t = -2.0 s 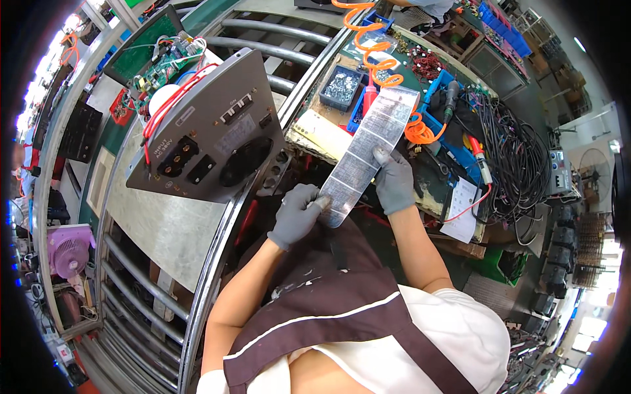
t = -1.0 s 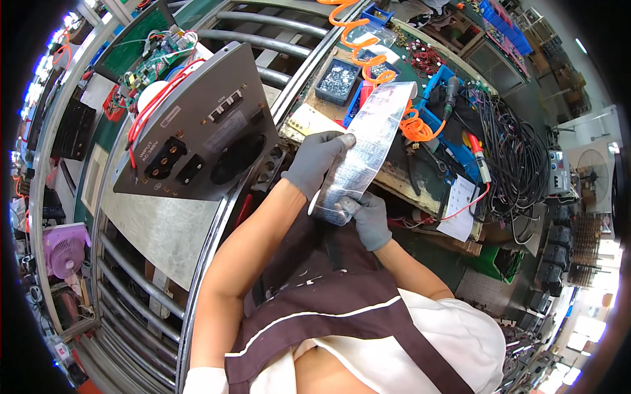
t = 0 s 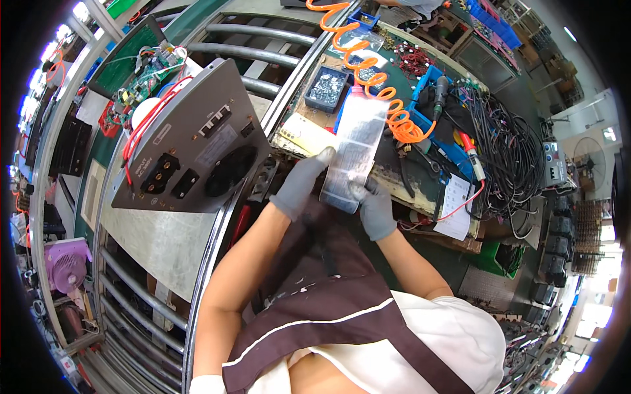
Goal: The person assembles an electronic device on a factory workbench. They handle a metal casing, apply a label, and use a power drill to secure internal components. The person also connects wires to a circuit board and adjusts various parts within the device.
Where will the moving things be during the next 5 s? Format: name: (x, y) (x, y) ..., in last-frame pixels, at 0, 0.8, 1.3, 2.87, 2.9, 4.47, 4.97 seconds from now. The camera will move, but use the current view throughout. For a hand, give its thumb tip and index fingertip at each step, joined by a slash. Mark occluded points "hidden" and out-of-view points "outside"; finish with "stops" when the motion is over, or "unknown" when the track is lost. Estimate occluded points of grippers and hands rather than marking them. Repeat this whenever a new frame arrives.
silver label strip: (357, 148) (337, 172) (337, 173) (357, 172) (355, 171) (351, 169) (408, 112)
left hand: (328, 149)/(341, 153) (328, 182)/(334, 177) (321, 199)/(327, 194) (343, 197)/(340, 191) (343, 197)/(339, 191) (316, 158)/(325, 150) (132, 190)/(117, 173)
right hand: (352, 186)/(349, 175) (365, 174)/(341, 157) (362, 155)/(352, 129) (383, 144)/(368, 131) (384, 143)/(370, 128) (366, 179)/(363, 165) unknown

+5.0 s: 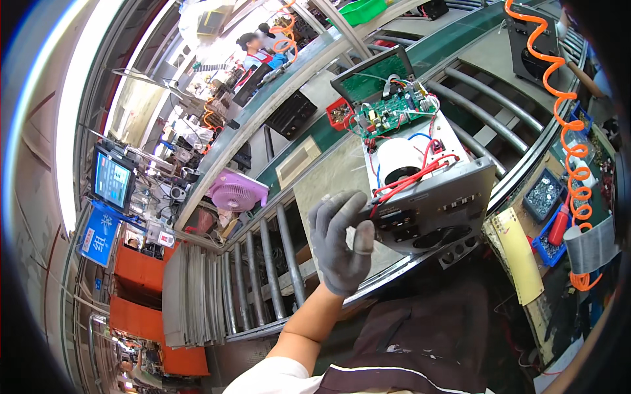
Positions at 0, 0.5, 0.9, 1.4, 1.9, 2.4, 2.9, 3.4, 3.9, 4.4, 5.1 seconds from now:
silver label strip: (589, 250) hidden (600, 227) (586, 236) (579, 233) (603, 244) (599, 218) (592, 226) stops
left hand: (372, 223)/(363, 199) (372, 205)/(368, 190) (371, 179)/(367, 184) (316, 173)/(331, 162) (337, 196)/(353, 181) (348, 198)/(358, 185) (352, 200)/(361, 189) (340, 196)/(348, 187) (342, 196)/(352, 183) (350, 199)/(358, 185) (323, 239)/(324, 225)

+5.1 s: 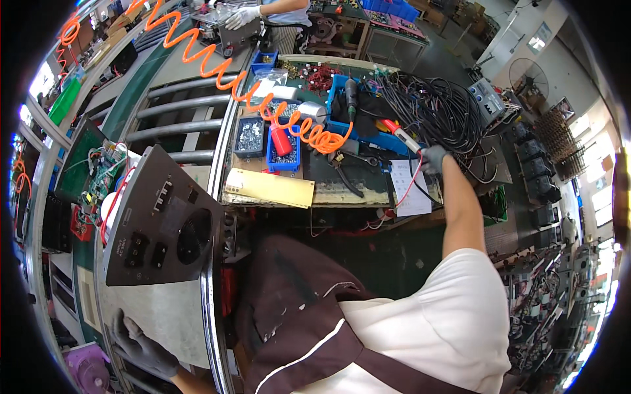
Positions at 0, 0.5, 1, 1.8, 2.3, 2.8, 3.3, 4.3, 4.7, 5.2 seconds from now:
black cable with pink terminals: (426, 169) (428, 121) (465, 20) (211, 206) (266, 242) (127, 298) outside (191, 326) (269, 283) (209, 341)
left hand: (126, 321)/(119, 312) (143, 304)/(141, 297) (181, 293)/(179, 285) (262, 246)/(253, 208) (238, 294)/(232, 276) (138, 360)/(139, 324) outside/(134, 384) (185, 332)/(185, 333) (214, 361)/(214, 361) (227, 335)/(230, 328)
right hand: (420, 149)/(420, 154) (417, 113)/(426, 119) outside (204, 237)/(215, 242) (407, 124)/(411, 126) (357, 105)/(349, 113) (236, 307)/(213, 301) (177, 300)/(197, 307) (343, 45)/(356, 66) (188, 330)/(179, 327)

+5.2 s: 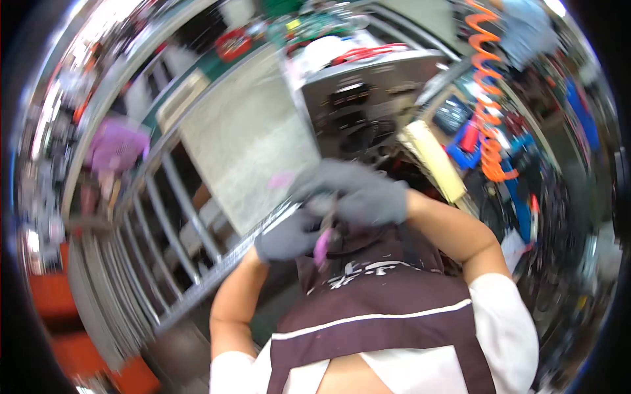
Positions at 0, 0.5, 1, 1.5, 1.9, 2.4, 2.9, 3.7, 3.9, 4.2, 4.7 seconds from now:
black cable with pink terminals: (327, 222) (467, 216) (442, 357) (532, 324) (532, 324) hidden hidden hidden hidden hidden hidden
black cable with pink terminals: hidden hidden hidden hidden hidden (550, 224) (596, 201) hidden (607, 203) (522, 190) (305, 198)
left hand: (329, 230)/(331, 226) (417, 131)/(428, 85) (402, 61)/(397, 36) (378, 43)/(368, 27) (366, 46)/(358, 29) (389, 63)/(388, 40) (394, 66)/(397, 40) (431, 127)/(443, 112) (450, 218)/(457, 184) (371, 154)/(401, 144) (227, 225)/(230, 220)
right hand: (321, 197)/(308, 187) (477, 248)/(478, 239) (452, 351)/(445, 358) (499, 328)/(503, 333) (487, 310)/(486, 313) (536, 223)/(540, 223) (611, 200)/(611, 208) unknown

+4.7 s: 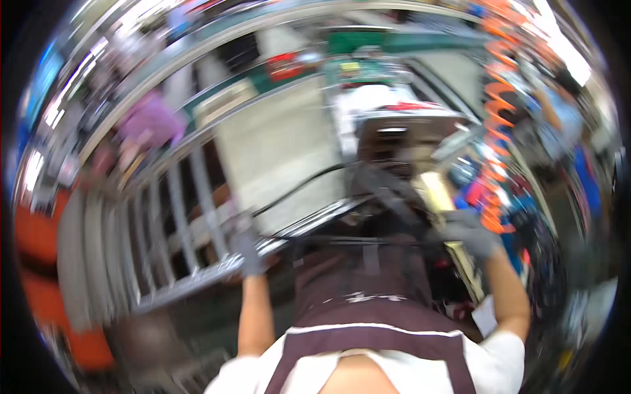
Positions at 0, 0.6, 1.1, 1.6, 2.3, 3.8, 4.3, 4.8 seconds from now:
black cable with pink terminals: (335, 207) (385, 200) (375, 201) (428, 211) (412, 228) (382, 159) (388, 181) (391, 168)
pneumatic screwdriver with orange coiled hose: hidden (523, 209) (533, 219) (488, 250) (458, 249) (426, 226) (425, 229) (425, 240)
left hand: (253, 217)/(256, 214) (386, 207)/(392, 214) (378, 186)/(394, 195) (439, 202)/(451, 212) (427, 223)/(433, 228) (395, 144)/(403, 149) (385, 146)/(394, 152) (375, 141)/(388, 150)
right hand: (448, 235)/(444, 224) (513, 213)/(515, 215) (529, 212)/(530, 219) (494, 269)/(489, 250) (464, 271)/(441, 229) (441, 236)/(412, 225) (433, 246)/(409, 229) (432, 269)/(413, 247)

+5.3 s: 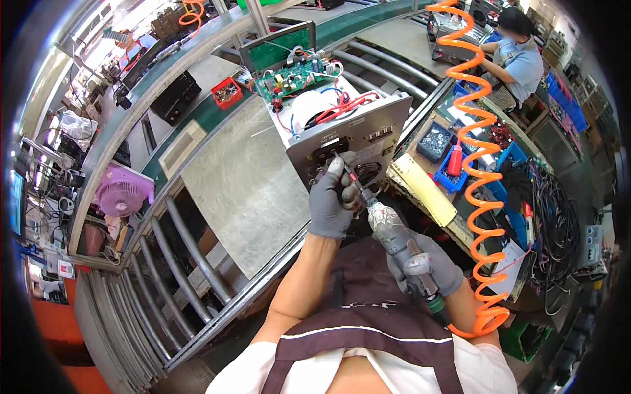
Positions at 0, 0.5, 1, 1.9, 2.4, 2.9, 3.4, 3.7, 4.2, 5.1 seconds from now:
black cable with pink terminals: (353, 179) (351, 181) (343, 182) (344, 200) (347, 184) (351, 175) (350, 178) (350, 177) (350, 177) (358, 163)
pneumatic screwdriver with orange coiled hose: (396, 241) (401, 246) (389, 241) (408, 256) (406, 248) (401, 237) (408, 241) (417, 262) (412, 261) (429, 243)
left hand: (335, 158)/(351, 159) (324, 153)/(346, 157) (321, 164)/(340, 161) (338, 178)/(350, 164) (331, 166)/(345, 159) (337, 155)/(345, 152) (329, 174)/(333, 165) (313, 188)/(325, 179) (328, 184)/(338, 181) (353, 168)/(343, 157)
right hand: (408, 267)/(387, 244) (420, 251)/(384, 245) (403, 267)/(379, 246) (429, 276)/(392, 257) (431, 263)/(389, 245) (411, 262)/(391, 241) (423, 272)/(398, 246) (434, 289)/(406, 266) (426, 285)/(401, 266) (448, 262)/(409, 244)

